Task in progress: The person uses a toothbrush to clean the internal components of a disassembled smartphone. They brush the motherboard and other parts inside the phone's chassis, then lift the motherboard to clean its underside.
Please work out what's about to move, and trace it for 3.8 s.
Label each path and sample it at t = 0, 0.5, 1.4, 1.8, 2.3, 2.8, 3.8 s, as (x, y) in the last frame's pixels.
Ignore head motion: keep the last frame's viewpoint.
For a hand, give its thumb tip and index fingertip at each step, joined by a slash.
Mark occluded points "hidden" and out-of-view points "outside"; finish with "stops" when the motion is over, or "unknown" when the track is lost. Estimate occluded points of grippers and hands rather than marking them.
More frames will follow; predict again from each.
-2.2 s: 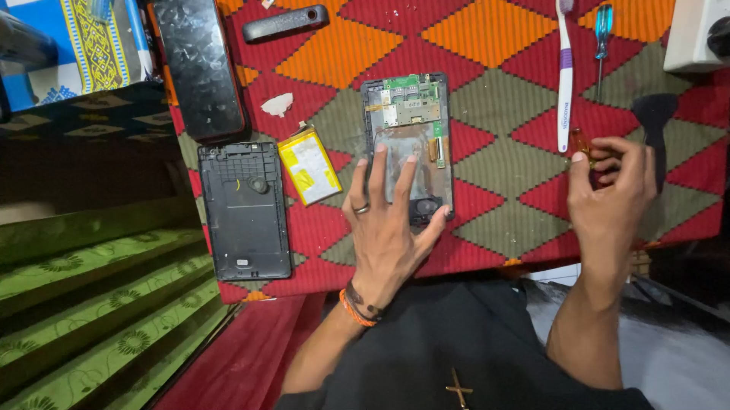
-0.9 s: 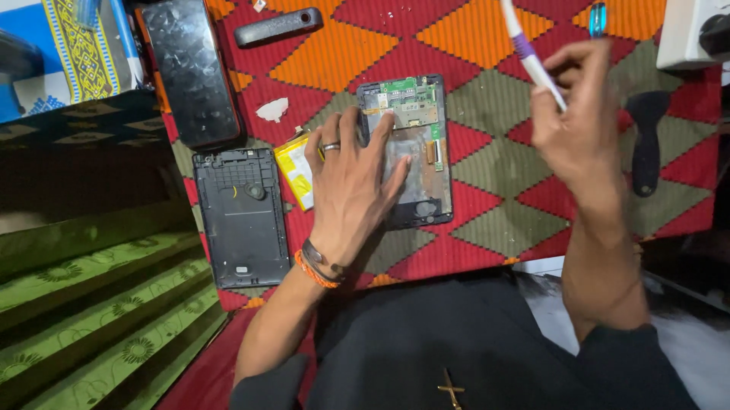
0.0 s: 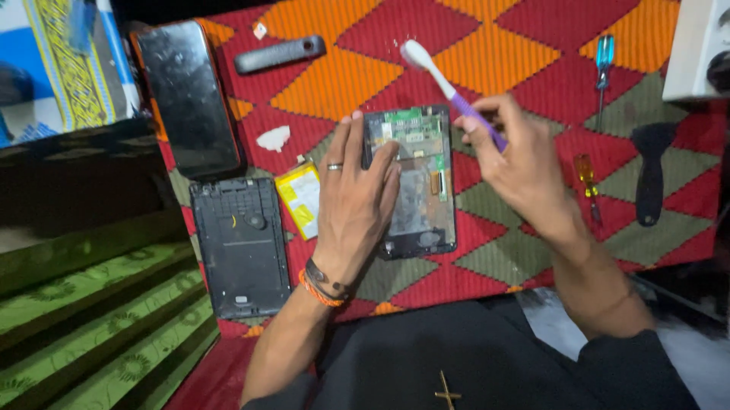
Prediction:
white and purple toothbrush: (456, 98) (453, 94) (476, 124) (471, 136) (472, 127) (469, 128) (459, 130)
right hand: (469, 123)/(471, 115) (463, 120)/(469, 111) (497, 139)/(494, 117) (497, 147)/(489, 134) (498, 138)/(491, 123) (495, 139)/(489, 127) (484, 139)/(476, 122)

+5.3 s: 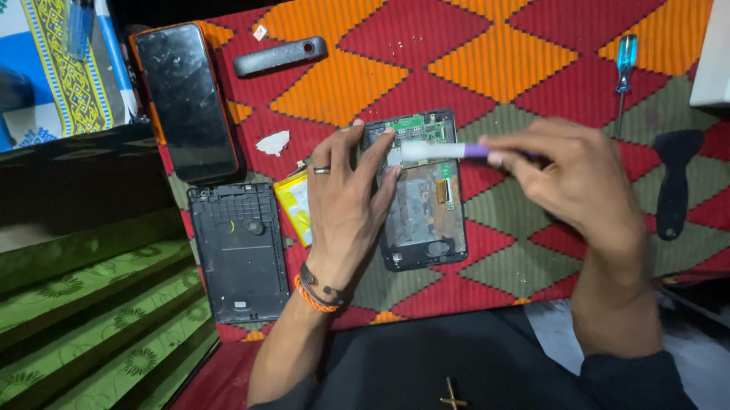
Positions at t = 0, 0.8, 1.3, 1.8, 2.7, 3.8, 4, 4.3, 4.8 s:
white and purple toothbrush: (472, 150) (468, 156) (466, 150) (477, 137) (476, 147) (471, 138) (464, 137) (463, 138) (486, 132)
right hand: (501, 159)/(491, 145) (501, 163)/(487, 148) (494, 163)/(481, 148) (508, 144)/(499, 132) (494, 153)/(493, 139) (493, 142)/(490, 128) (492, 144)/(483, 131) (493, 145)/(484, 130) (513, 137)/(509, 126)

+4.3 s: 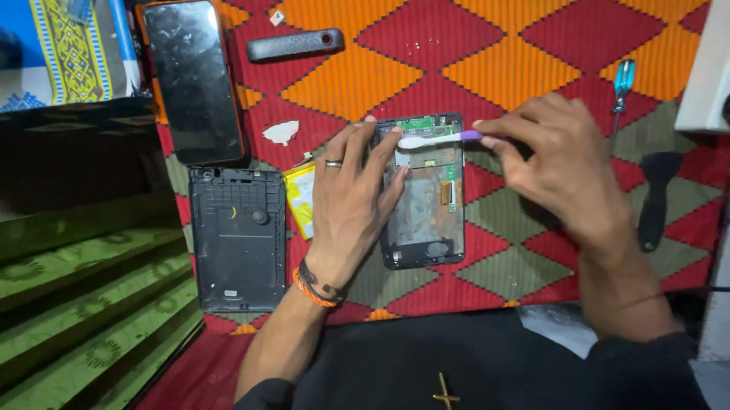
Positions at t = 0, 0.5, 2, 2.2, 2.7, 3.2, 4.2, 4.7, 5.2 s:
white and purple toothbrush: (467, 136) (488, 132) (477, 133) (483, 133) (477, 134) (475, 131) (471, 132) (478, 129) (486, 129)
right hand: (495, 144)/(487, 129) (513, 138)/(509, 127) (503, 141)/(499, 126) (508, 142)/(503, 128) (501, 143)/(497, 128) (499, 138)/(496, 127) (498, 141)/(490, 128) (508, 134)/(501, 127) (517, 136)/(508, 123)

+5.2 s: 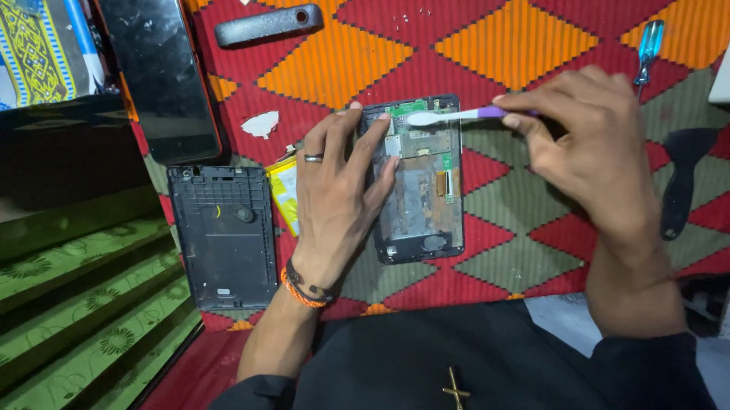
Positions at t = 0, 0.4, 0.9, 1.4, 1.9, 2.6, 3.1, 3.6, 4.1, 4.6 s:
white and purple toothbrush: (485, 113) (473, 140) (477, 124) (482, 112) (472, 126) (485, 142) (479, 143) (465, 123) (472, 124) (466, 124)
right hand: (519, 120)/(510, 106) (511, 143)/(494, 134) (517, 128)/(504, 120) (516, 120)/(506, 108) (510, 127)/(498, 123) (521, 145)/(507, 132) (511, 145)/(496, 136) (503, 127)/(487, 113) (507, 128)/(493, 119) (504, 130)/(487, 121)

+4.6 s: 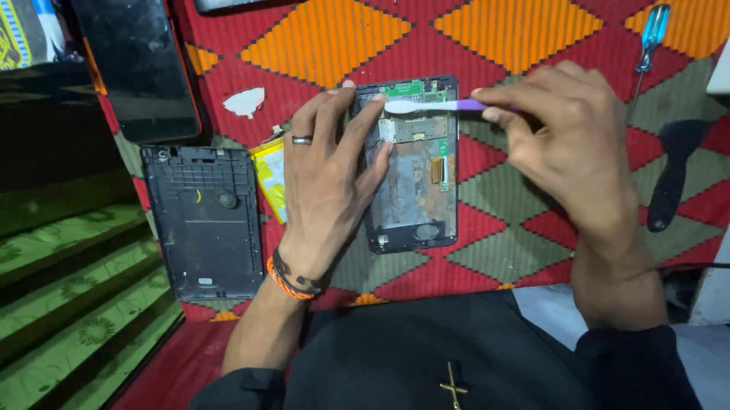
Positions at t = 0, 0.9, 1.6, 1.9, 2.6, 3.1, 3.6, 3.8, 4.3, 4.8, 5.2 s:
white and purple toothbrush: (465, 105) (471, 103) (462, 105) (468, 106) (534, 52) (536, 47) (534, 50) (514, 67) (437, 115) (438, 115) (445, 109)
left hand: (384, 149)/(375, 99) (382, 149)/(373, 101) (384, 148)/(372, 104) (383, 149)/(370, 108) (388, 167)/(371, 97) (404, 147)/(417, 81) (403, 145)/(417, 89) (405, 145)/(414, 91) (405, 147)/(404, 110) (434, 184)/(435, 150) (423, 194)/(422, 159)
right hand: (505, 112)/(488, 102) (501, 109)/(489, 96) (500, 112)/(487, 102) (507, 110)/(492, 101) (569, 86)/(569, 67) (565, 73)/(567, 62) (558, 74)/(555, 57) (531, 88)/(541, 72) (453, 151)/(449, 149) stops

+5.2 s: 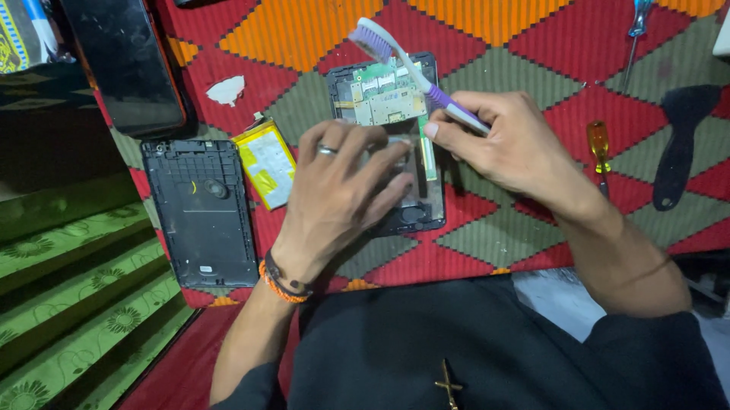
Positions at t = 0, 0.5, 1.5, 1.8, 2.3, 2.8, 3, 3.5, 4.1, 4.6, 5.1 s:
white and purple toothbrush: (429, 89) (410, 121) (427, 65) (444, 80) (458, 90) (451, 103) (473, 81) (461, 67) (456, 66) (450, 90) (456, 95)
green phone motherboard: (389, 96) (379, 107) (370, 82) (349, 66) (351, 37) (355, 37) (356, 46) (360, 54) (360, 65) (362, 69) (369, 70)
left hand: (405, 179)/(401, 142) (372, 150)/(361, 64) (361, 131)/(322, 42) (361, 126)/(307, 25) (361, 118)/(317, 14) (362, 120)/(319, 12) (365, 124)/(320, 19) (364, 126)/(322, 19) (365, 131)/(320, 25) (364, 133)/(321, 24) (364, 134)/(327, 30)
right hand: (437, 131)/(436, 136) (419, 152)/(425, 150) (425, 110)/(426, 110) (459, 88)/(456, 79) (477, 94)/(487, 70) (472, 113)/(481, 90) (491, 92)/(505, 71) (482, 77)/(497, 62) (471, 74)/(485, 57) (473, 102)/(486, 84) (480, 107)/(497, 88)

